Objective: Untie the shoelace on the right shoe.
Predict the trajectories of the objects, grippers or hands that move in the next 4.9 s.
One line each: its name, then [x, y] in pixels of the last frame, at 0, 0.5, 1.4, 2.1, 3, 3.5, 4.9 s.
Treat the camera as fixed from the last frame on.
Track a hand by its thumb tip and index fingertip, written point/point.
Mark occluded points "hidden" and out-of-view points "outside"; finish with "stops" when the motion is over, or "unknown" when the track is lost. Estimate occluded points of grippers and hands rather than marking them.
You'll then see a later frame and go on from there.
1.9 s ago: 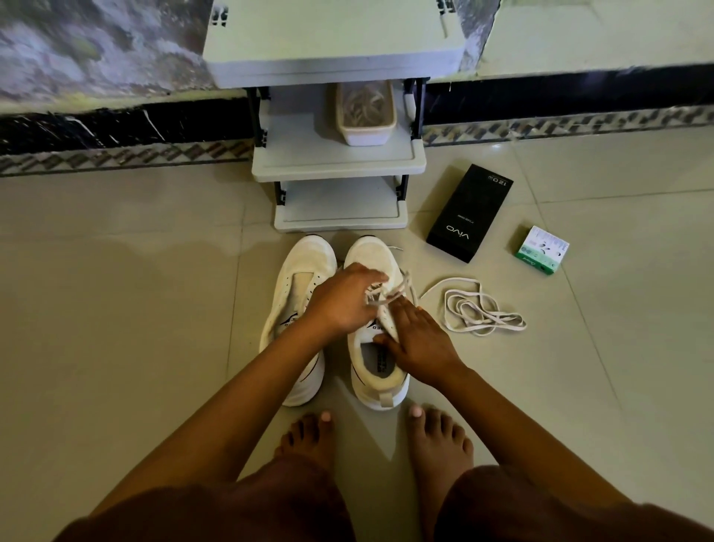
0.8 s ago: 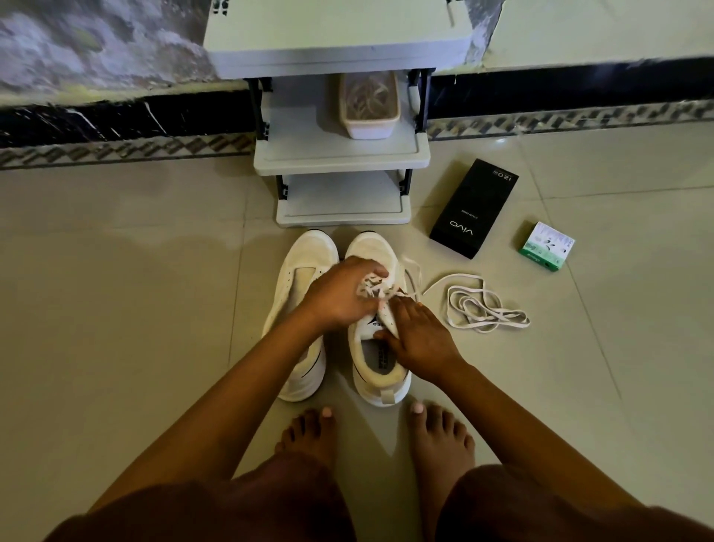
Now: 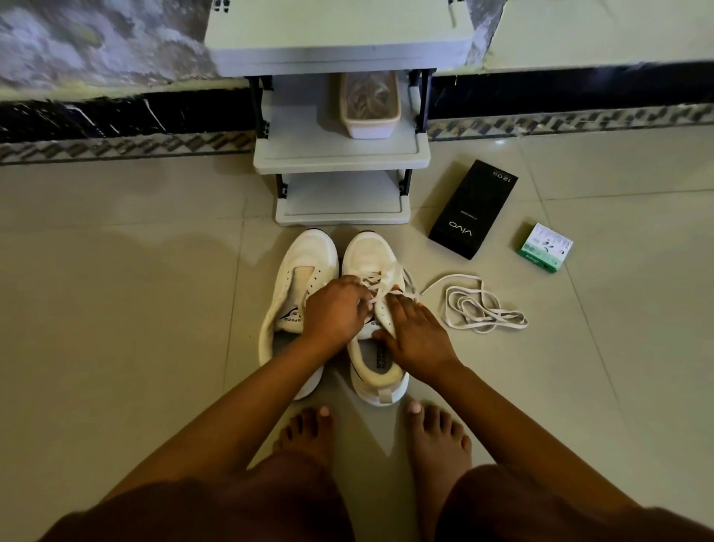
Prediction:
left hand: [368, 297]/[371, 289] [366, 302]/[371, 292] [367, 333]/[359, 282] [376, 336]/[357, 304] stops
right hand: [373, 326]/[387, 289] [373, 327]/[388, 292] [380, 307]/[391, 282] [371, 299]/[373, 286] [380, 290]/[387, 282] [379, 297]/[379, 283] [381, 303]/[379, 286]

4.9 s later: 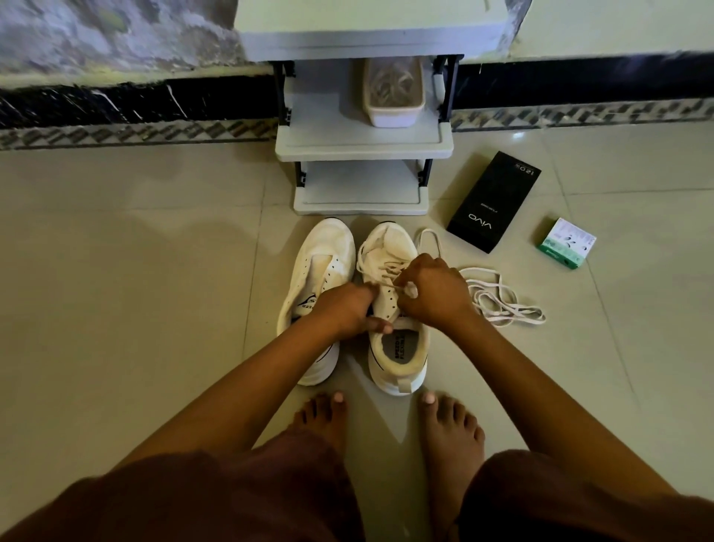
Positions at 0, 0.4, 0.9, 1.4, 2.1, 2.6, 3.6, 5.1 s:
white shoelace threaded in a sneaker: [386, 273] [388, 270] [381, 267] [388, 273] [397, 271] [401, 272] [405, 278] [408, 282]
left hand: [392, 327]/[378, 294] [393, 326]/[377, 292] [392, 325]/[379, 289] [393, 324]/[382, 284] [395, 319]/[380, 286] [396, 293]/[399, 259] [417, 296]/[410, 285] [387, 283]/[386, 281]
right hand: [398, 293]/[396, 276] [390, 267]/[390, 263] [386, 270]/[387, 272] [403, 276]/[411, 273] [405, 295]/[411, 267] [394, 313]/[415, 274] [394, 323]/[412, 284] [389, 321]/[409, 276]

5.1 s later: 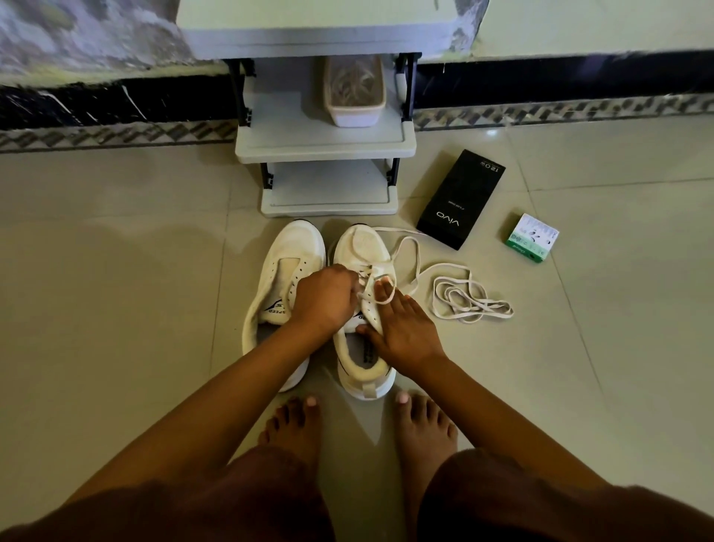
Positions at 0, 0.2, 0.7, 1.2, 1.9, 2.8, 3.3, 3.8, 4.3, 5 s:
white shoelace threaded in a sneaker: [377, 283] [381, 272] [375, 284] [374, 283] [375, 282] [379, 272] [380, 274] [374, 275] [376, 280] [371, 268]
left hand: [356, 284]/[355, 282] [379, 275]/[382, 277] [356, 286]/[354, 284] [353, 288]/[355, 280] [354, 286]/[357, 283] [381, 272]/[382, 256] [378, 270]/[380, 269] [361, 284]/[364, 280] [353, 286]/[355, 277] [352, 261]/[326, 209]

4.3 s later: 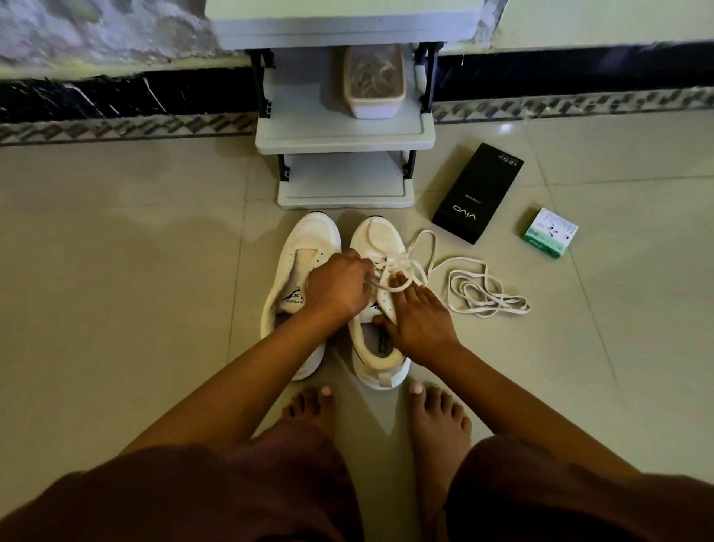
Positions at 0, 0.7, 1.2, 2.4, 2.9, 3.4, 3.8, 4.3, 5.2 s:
white shoelace threaded in a sneaker: [392, 272] [387, 260] [375, 268] [372, 269] [376, 268] [369, 263] [372, 268] stops
left hand: [369, 277]/[371, 269] [369, 251]/[344, 200] [378, 319]/[371, 278] [384, 319]/[373, 281] [384, 318]/[373, 280] stops
right hand: [373, 311]/[392, 268] [374, 313]/[393, 270] [380, 277]/[388, 266] [382, 276]/[387, 267] [373, 287]/[379, 262] [370, 251]/[366, 252] [386, 278]/[388, 266] [373, 266]/[373, 252] [383, 290]/[389, 257]

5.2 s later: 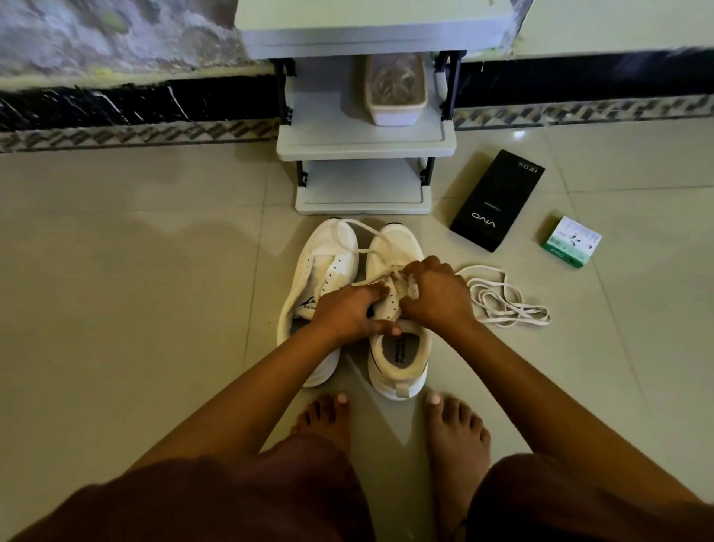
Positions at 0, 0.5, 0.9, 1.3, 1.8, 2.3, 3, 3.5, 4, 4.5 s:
right hand: [401, 298]/[407, 265] [403, 275]/[409, 270] [390, 262]/[393, 243] [400, 275]/[405, 272] [400, 273]/[412, 236] [399, 286]/[410, 264] [397, 274]/[405, 261] [396, 270]/[408, 271] [395, 273]/[400, 270] [394, 263]/[401, 270]

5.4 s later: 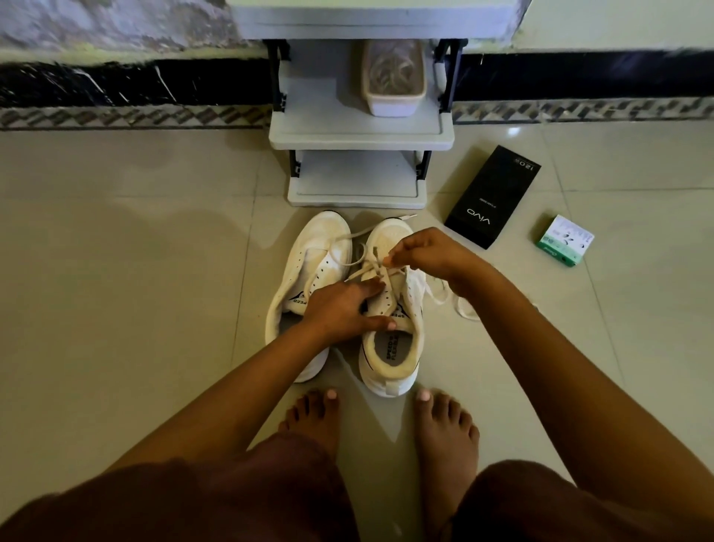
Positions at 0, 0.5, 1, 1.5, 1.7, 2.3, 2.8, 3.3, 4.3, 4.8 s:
white shoelace threaded in a sneaker: [379, 262] [377, 269] [381, 270] [378, 258] [375, 263] [373, 244] [375, 266] [378, 255] [376, 272] [380, 263]
right hand: [383, 260]/[382, 261] [401, 273]/[405, 269] [389, 292]/[394, 268] [388, 241]/[385, 243] [386, 282]/[393, 257] [352, 237]/[352, 236] [399, 273]/[404, 264] [390, 244]/[391, 251] [400, 274]/[401, 269] [390, 269]/[393, 259]

